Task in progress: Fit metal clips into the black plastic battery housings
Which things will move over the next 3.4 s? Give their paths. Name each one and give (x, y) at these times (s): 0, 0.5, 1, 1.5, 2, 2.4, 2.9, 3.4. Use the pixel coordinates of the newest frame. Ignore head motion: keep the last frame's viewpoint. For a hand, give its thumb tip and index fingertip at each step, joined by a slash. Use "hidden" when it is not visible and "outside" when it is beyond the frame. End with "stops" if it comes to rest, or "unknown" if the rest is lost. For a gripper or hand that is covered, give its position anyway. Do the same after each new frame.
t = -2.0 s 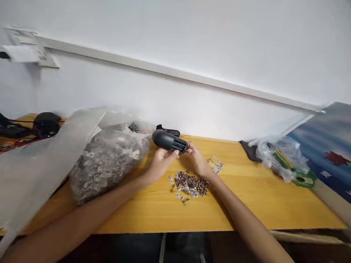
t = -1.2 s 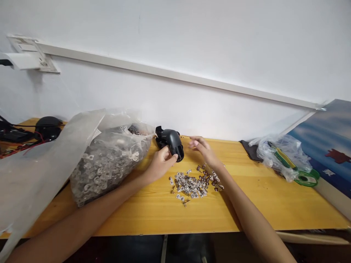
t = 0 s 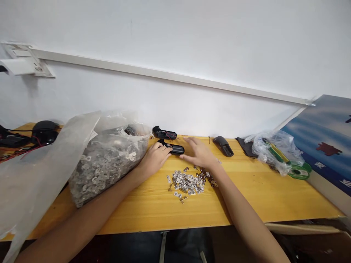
black plastic battery housing: (173, 148) (181, 135) (169, 139) (171, 141) (169, 138) (170, 138) (171, 138) (174, 140)
left hand: (171, 154)/(175, 152) (174, 152)/(171, 140) (167, 145)/(168, 148) (169, 146)/(169, 146) (174, 152)/(169, 145) (175, 152)/(171, 145) (176, 154)/(172, 146) (177, 158)/(174, 151)
right hand: (182, 155)/(182, 140) (187, 142)/(180, 144) (189, 170)/(185, 166) (185, 165)/(186, 164) (177, 154)/(180, 153) (176, 151)/(185, 150) (174, 151)/(183, 147) (176, 152)/(180, 151)

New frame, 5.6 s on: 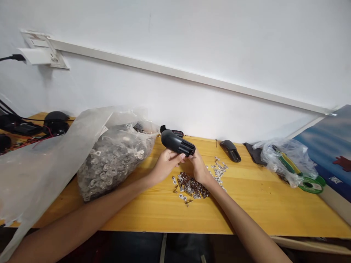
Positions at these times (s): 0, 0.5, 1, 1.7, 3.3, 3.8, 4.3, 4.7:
black plastic battery housing: (177, 143) (177, 143) (185, 147) (234, 145) (226, 146) (234, 144) (237, 148) (237, 148)
black plastic battery housing: (172, 131) (172, 131) (172, 131) (172, 131) (201, 143) (190, 140) (189, 140) (195, 142)

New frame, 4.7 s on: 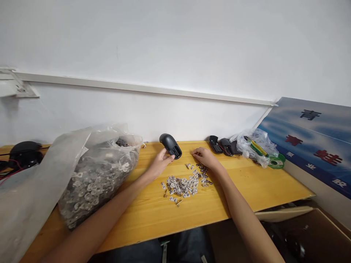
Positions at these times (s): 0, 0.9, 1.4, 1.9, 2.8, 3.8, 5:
right hand: (194, 154)/(191, 154) (179, 155)/(180, 155) (177, 154)/(181, 154) (184, 156)/(182, 156) (183, 160)/(185, 160) (180, 156)/(174, 157) (180, 155)/(175, 158)

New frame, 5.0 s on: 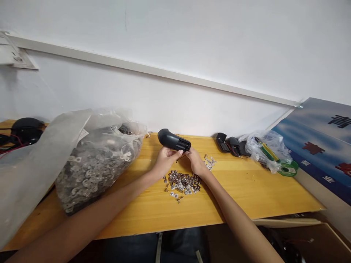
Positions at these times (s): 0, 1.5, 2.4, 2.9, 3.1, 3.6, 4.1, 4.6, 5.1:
black plastic battery housing: (234, 146) (234, 146) (234, 146) (234, 146) (234, 146) (234, 146) (234, 146) (234, 146) (241, 141)
black plastic battery housing: (174, 141) (176, 141) (225, 139) (223, 141) (221, 140) (216, 142) (212, 141) (218, 137) (212, 137)
left hand: (185, 151)/(181, 148) (185, 154)/(181, 147) (185, 157)/(187, 154) (185, 158)/(187, 157) (186, 158)/(187, 158) (186, 159)/(188, 159) (186, 160)/(189, 161) (188, 161)/(190, 162) (188, 162)/(190, 164)
right hand: (186, 150)/(179, 152) (177, 151)/(182, 140) (219, 139)/(223, 146) (216, 143)/(223, 144) (217, 146)/(224, 143) (214, 147)/(219, 145) (209, 143)/(216, 143) (213, 140)/(223, 137) (229, 136)/(236, 135)

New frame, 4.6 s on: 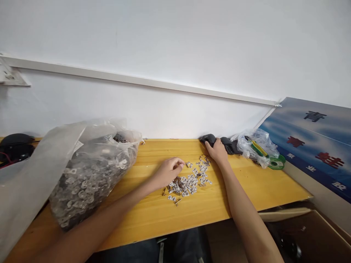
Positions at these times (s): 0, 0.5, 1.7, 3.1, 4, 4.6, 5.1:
black plastic battery housing: (226, 143) (225, 142) (217, 140) (213, 138) (201, 135) (210, 130) (214, 137)
black plastic battery housing: (213, 145) (213, 145) (208, 140) (207, 145) (195, 140) (205, 130) (208, 139)
black plastic battery housing: (210, 140) (204, 140) (204, 140) (202, 143) (191, 141) (201, 135) (202, 138)
right hand: (206, 142)/(215, 139) (221, 137)/(227, 136) (204, 144)/(213, 139) (209, 140)/(219, 135) (199, 142)/(204, 133) (204, 138)/(211, 131) (206, 147)/(214, 138)

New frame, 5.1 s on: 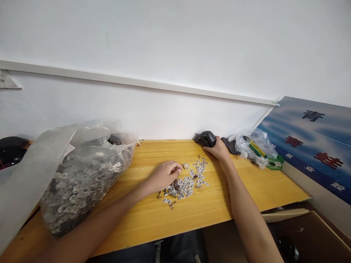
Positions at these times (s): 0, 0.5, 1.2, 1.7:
black plastic battery housing: (210, 138) (236, 147) (294, 207) (192, 155)
black plastic battery housing: (204, 140) (229, 147) (281, 203) (184, 157)
black plastic battery housing: (199, 139) (222, 145) (270, 200) (175, 160)
left hand: (180, 169)/(183, 172) (178, 166)/(181, 168) (184, 166)/(182, 167) (182, 167)/(184, 158)
right hand: (204, 147)/(211, 138) (219, 153)/(227, 149) (281, 207)/(269, 203) (179, 176)/(182, 161)

